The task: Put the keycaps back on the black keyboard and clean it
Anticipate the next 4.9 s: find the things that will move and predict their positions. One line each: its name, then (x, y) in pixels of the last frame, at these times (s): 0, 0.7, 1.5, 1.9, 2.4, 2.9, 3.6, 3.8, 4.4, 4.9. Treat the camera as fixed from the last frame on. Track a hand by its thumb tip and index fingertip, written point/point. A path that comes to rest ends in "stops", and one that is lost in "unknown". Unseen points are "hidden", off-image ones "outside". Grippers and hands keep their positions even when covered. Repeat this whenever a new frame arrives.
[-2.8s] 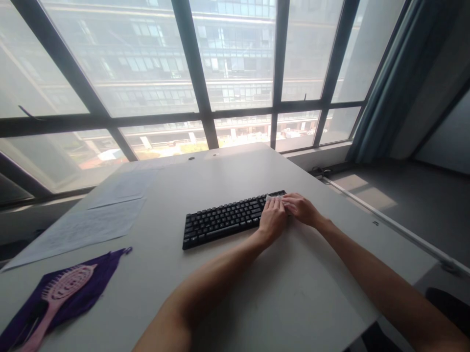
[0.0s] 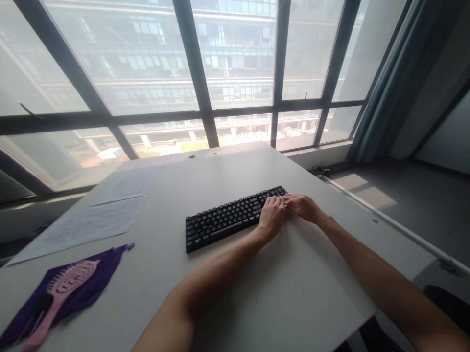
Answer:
white cleaning wipe: (283, 201) (282, 200) (282, 203) (286, 205) (293, 210) (291, 203) (283, 199) (282, 199) (282, 200) (289, 204)
right hand: (288, 205)/(281, 206) (288, 207)/(278, 202) (288, 207)/(283, 209) (290, 199)/(286, 200) (293, 198)/(291, 196) (295, 195)/(290, 195) (288, 204)/(280, 201) (287, 206)/(280, 201) (287, 207)/(281, 202) (288, 207)/(284, 206)

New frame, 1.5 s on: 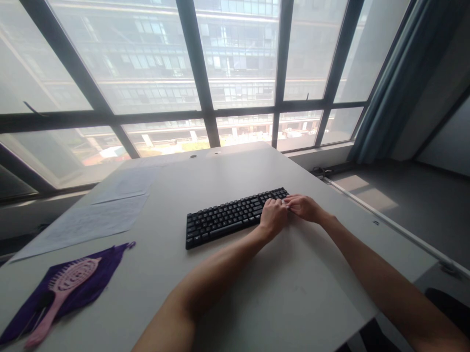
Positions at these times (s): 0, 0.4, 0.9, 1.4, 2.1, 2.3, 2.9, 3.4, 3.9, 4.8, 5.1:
white cleaning wipe: (283, 203) (287, 205) (294, 211) (292, 204) (284, 200) (283, 200) (283, 200) (291, 204) stops
right hand: (290, 208)/(285, 210) (291, 200)/(288, 200) (294, 198)/(292, 196) (296, 195)/(291, 195) (289, 205)/(281, 202) (289, 206)/(281, 202) (289, 208)/(282, 203) (289, 208)/(286, 206) (290, 204)/(287, 200) (290, 208)/(286, 205) (290, 209)/(285, 205)

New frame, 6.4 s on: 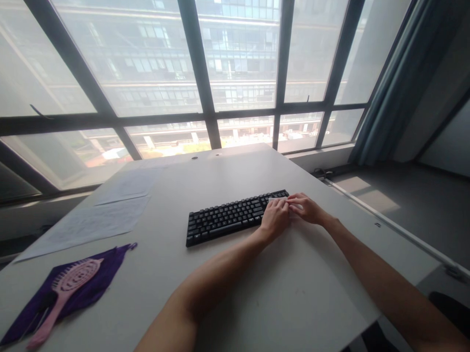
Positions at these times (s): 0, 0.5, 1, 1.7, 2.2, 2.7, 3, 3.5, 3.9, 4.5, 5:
white cleaning wipe: (288, 203) (286, 199) (284, 200) (283, 207) (284, 196) (285, 197) (288, 198) (290, 201) (292, 203) (278, 198) (279, 197)
left hand: (289, 210)/(290, 204) (287, 208)/(288, 203) (283, 207)/(287, 199) (278, 196)/(284, 196) (286, 200)/(285, 193) (289, 210)/(287, 195) (290, 212)/(289, 197) (290, 206)/(290, 201) (292, 211)/(292, 203) (275, 208)/(273, 204) (269, 207)/(274, 201)
right hand: (290, 206)/(285, 203) (289, 199)/(283, 195) (286, 199)/(280, 197) (291, 199)/(289, 197) (287, 194)/(282, 191) (287, 199)/(282, 198) (289, 204)/(285, 201) (292, 203)/(287, 202) (293, 203)/(293, 206) (279, 204)/(275, 199) (278, 209)/(274, 200)

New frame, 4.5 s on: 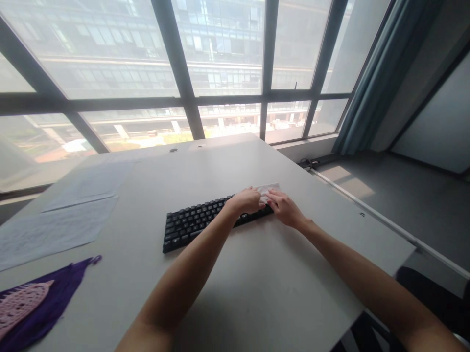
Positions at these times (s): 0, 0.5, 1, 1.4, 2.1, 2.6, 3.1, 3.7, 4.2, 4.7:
white cleaning wipe: (267, 194) (268, 192) (269, 192) (265, 198) (266, 206) (267, 211) (243, 203) (240, 207) (205, 218) (174, 226)
left hand: (264, 204)/(261, 200) (258, 203)/(263, 197) (259, 194)/(260, 197) (261, 195)/(263, 197) (272, 209)/(271, 208) (261, 204)/(261, 204) (239, 195)/(239, 190) (249, 232)/(244, 205) (213, 229)/(207, 209) (182, 241)/(173, 220)
right hand: (268, 200)/(264, 194) (267, 205)/(262, 195) (269, 203)/(262, 196) (271, 199)/(267, 201) (275, 203)/(267, 205) (276, 199)/(270, 198) (254, 195)/(252, 196) (243, 220)/(239, 204) (209, 225)/(207, 210) (177, 238)/(173, 220)

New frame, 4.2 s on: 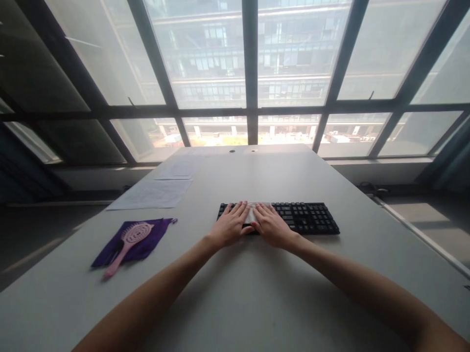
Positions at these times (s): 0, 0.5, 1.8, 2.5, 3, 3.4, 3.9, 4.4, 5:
white cleaning wipe: (250, 215) (224, 214) (224, 220) (246, 222) (247, 223) (236, 223) (236, 223) (239, 228) (257, 233)
left hand: (254, 227)/(252, 207) (229, 228)/(225, 208) (224, 241)/(222, 222) (234, 215)/(234, 208) (237, 216)/(235, 213) (227, 217)/(223, 212) (232, 234)/(240, 219) (233, 238)/(243, 225) (246, 249)/(254, 230)
right hand: (252, 223)/(252, 209) (225, 224)/(225, 208) (223, 243)/(224, 220) (260, 213)/(256, 209) (259, 212)/(259, 213) (251, 212)/(250, 210) (243, 232)/(237, 216) (251, 234)/(238, 222) (272, 235)/(260, 223)

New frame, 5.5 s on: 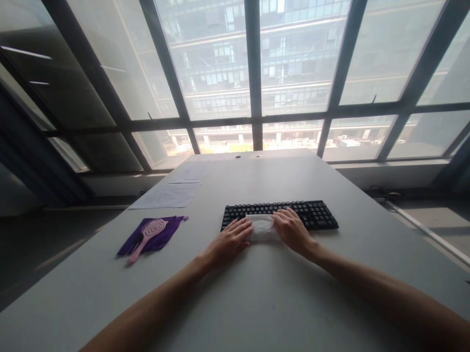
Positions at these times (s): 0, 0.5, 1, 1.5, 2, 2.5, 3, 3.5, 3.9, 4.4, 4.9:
white cleaning wipe: (262, 228) (261, 229) (297, 201) (323, 192) (335, 188) (331, 191) stops
black keyboard: (278, 216) (278, 216) (278, 216) (278, 216) (278, 216) (278, 216) (273, 221) (261, 227) (264, 229) stops
pink hairbrush: (150, 234) (150, 234) (150, 234) (150, 234) (150, 234) (150, 234) (150, 234) (150, 234) (148, 239) (151, 235) (199, 220)
left hand: (247, 243)/(256, 229) (247, 243)/(257, 229) (247, 240)/(256, 227) (245, 239)/(254, 228) (245, 237)/(252, 226) (239, 228)/(245, 220) (224, 235)/(227, 223) (210, 233)/(212, 221) (144, 235)/(141, 236) (151, 245)/(145, 252) (199, 231)/(198, 234)
right hand: (275, 222)/(270, 220) (276, 222)/(268, 221) (307, 193)/(302, 186) (327, 190)/(327, 194) (333, 189)/(333, 191) (329, 185)/(326, 186) (307, 198)/(305, 200) (299, 210)/(298, 202) (278, 225)/(273, 218) (229, 245)/(218, 246) (225, 245)/(213, 236)

